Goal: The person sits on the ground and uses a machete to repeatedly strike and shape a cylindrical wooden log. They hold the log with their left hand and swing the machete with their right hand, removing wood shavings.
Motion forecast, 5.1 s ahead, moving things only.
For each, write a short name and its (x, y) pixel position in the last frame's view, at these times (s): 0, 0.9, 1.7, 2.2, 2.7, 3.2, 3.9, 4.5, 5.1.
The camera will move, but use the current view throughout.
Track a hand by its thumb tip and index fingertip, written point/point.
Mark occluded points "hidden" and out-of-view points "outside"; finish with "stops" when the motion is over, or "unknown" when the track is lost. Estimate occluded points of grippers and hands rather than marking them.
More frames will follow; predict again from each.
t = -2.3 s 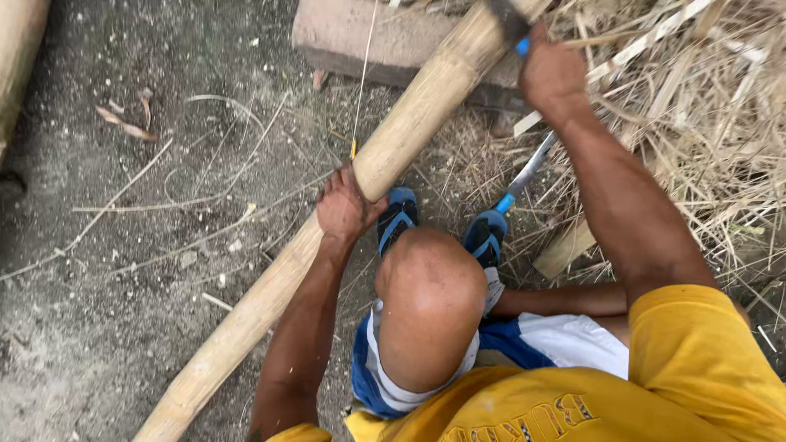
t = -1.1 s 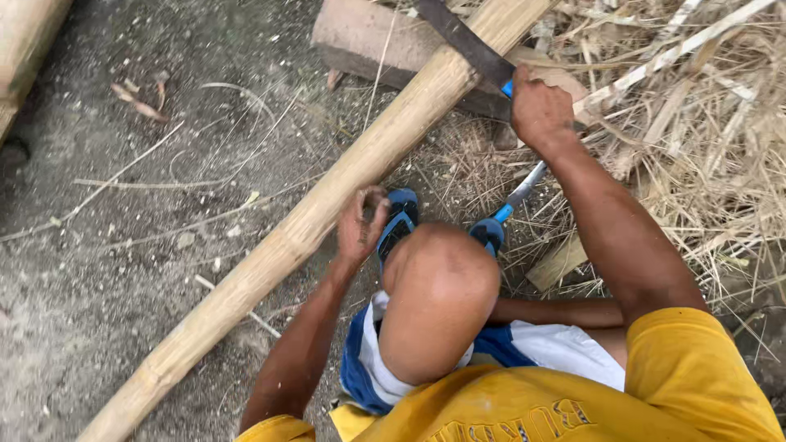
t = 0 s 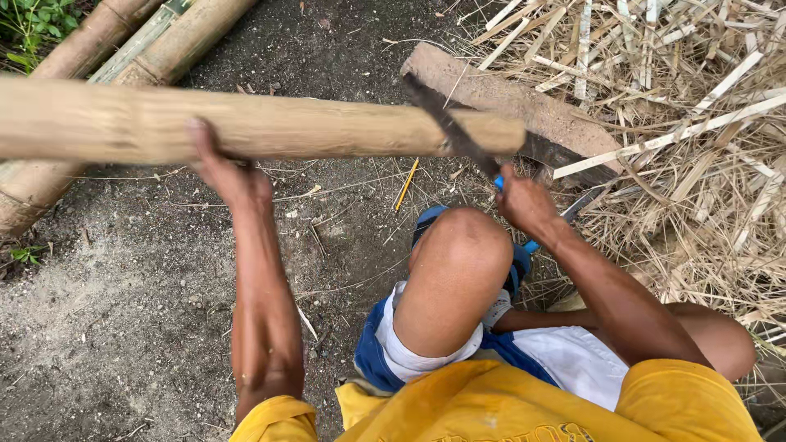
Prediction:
long peeled bamboo log: (233, 125) (437, 163) (410, 182) (403, 209) (383, 220) (385, 219) (389, 215) (388, 215) (377, 223)
machete with blue handle: (461, 138) (519, 165) (552, 193) (622, 189) (548, 164) (621, 163) (640, 162) (590, 145) (578, 138)
left hand: (202, 129)/(178, 133) (443, 198)/(424, 145) (449, 187)/(450, 131) (461, 214)/(461, 162) (453, 222)/(448, 174) (472, 225)/(463, 167) (497, 210)/(503, 156) (498, 210)/(495, 161) (492, 215)/(485, 161)
right hand: (504, 195)/(509, 171) (521, 208)/(523, 203) (546, 242)/(550, 232) (579, 231)/(588, 229) (557, 217)/(571, 212) (618, 195)/(627, 188) (622, 187)/(629, 189) (584, 174)/(595, 174) (577, 176)/(585, 174)

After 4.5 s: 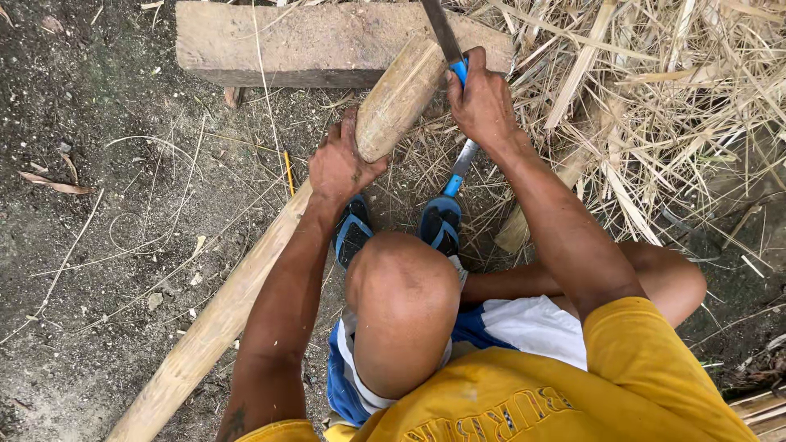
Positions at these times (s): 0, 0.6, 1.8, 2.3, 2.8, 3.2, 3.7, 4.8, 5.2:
long peeled bamboo log: (270, 246) (268, 253) (251, 253) (243, 260) (235, 270) (233, 272) (240, 264) (228, 271) (231, 272)
machete with blue handle: (443, 31) (426, 28) (425, 46) (412, 27) (413, 21) (423, 50) (407, 30) (403, 34) (396, 29)
left hand: (385, 163)/(350, 107) (385, 164)/(341, 108) (371, 157)/(330, 110) (367, 154)/(330, 111) (364, 149)/(326, 96) (355, 142)/(341, 106) (380, 158)/(334, 91) (362, 149)/(328, 103) (373, 158)/(332, 98)
right hand: (453, 72)/(466, 66) (447, 80)/(456, 70) (445, 104)/(460, 95) (431, 80)/(443, 68) (424, 65)/(441, 54) (442, 108)/(457, 96) (421, 74)/(436, 61) (411, 77)/(428, 62) (407, 72)/(423, 58)

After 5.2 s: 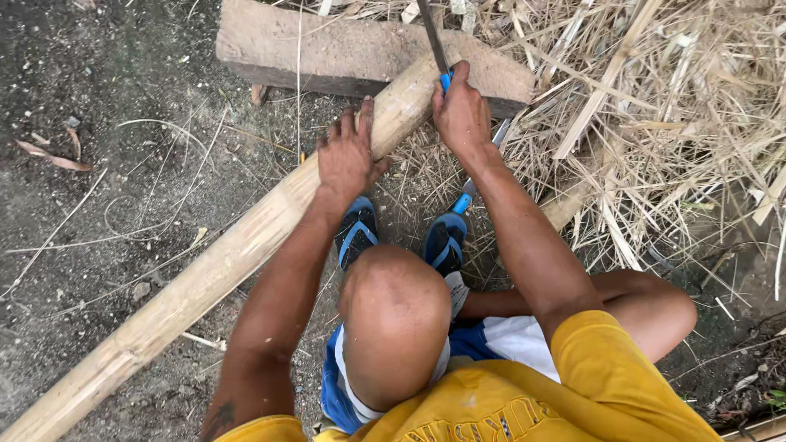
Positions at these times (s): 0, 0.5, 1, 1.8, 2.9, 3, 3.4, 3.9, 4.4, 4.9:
long peeled bamboo log: (236, 255) (226, 255) (224, 249) (227, 242) (245, 240) (243, 241) (228, 235) (224, 230) (222, 236) (228, 228)
machete with blue handle: (435, 43) (437, 80) (438, 103) (439, 61) (452, 83) (450, 57) (443, 100) (432, 80) (419, 46) (417, 23)
left hand: (392, 162)/(361, 98) (385, 165)/(352, 99) (375, 152)/(347, 96) (380, 148)/(359, 98) (397, 157)/(362, 88) (397, 158)/(365, 90) (383, 144)/(350, 89) (377, 136)/(351, 85) (376, 145)/(343, 73) (377, 147)/(351, 88)
right hand: (438, 85)/(456, 73) (451, 141)/(466, 131) (457, 177)/(478, 161) (444, 120)/(464, 112) (470, 167)/(485, 156) (458, 120)/(476, 106) (465, 172)/(478, 162) (452, 157)/(467, 150) (428, 91)/(446, 79) (427, 77)/(445, 60)

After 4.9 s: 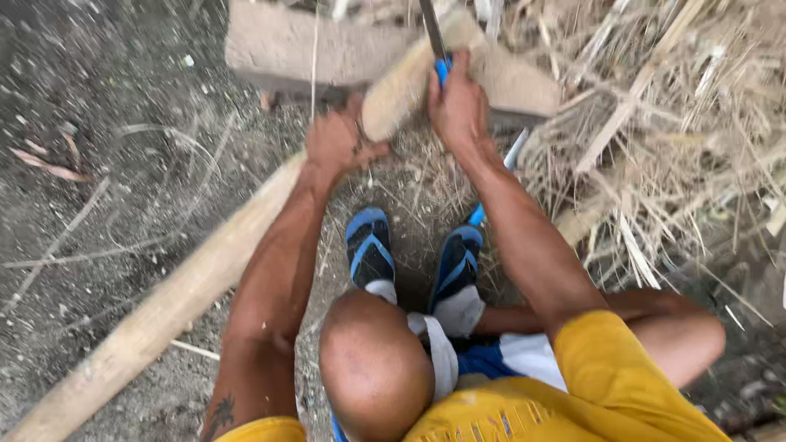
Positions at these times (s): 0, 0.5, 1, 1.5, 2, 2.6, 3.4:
long peeled bamboo log: (239, 233) (260, 200) (219, 193) stops
machete with blue handle: (434, 31) (599, 98) (637, 119) (615, 146) stops
hand saw with blue and black handle: (508, 162) (508, 162) (497, 161) (515, 157) (617, 198) outside outside
short bamboo tube: (586, 216) (586, 216) (586, 216) (557, 204) (569, 202) outside (533, 186)
left hand: (388, 153)/(363, 95) (467, 138)/(467, 106) (455, 198)/(447, 179) (460, 176)/(454, 148) (527, 150)/(554, 151) (655, 67)/(642, 23) (198, 137)/(212, 121)
right hand: (439, 83)/(457, 67) (522, 166)/(543, 157) (515, 179)/(535, 176) (538, 209)/(543, 218) (543, 197)/(534, 195) outside/(753, 207) (487, 215)/(506, 177)

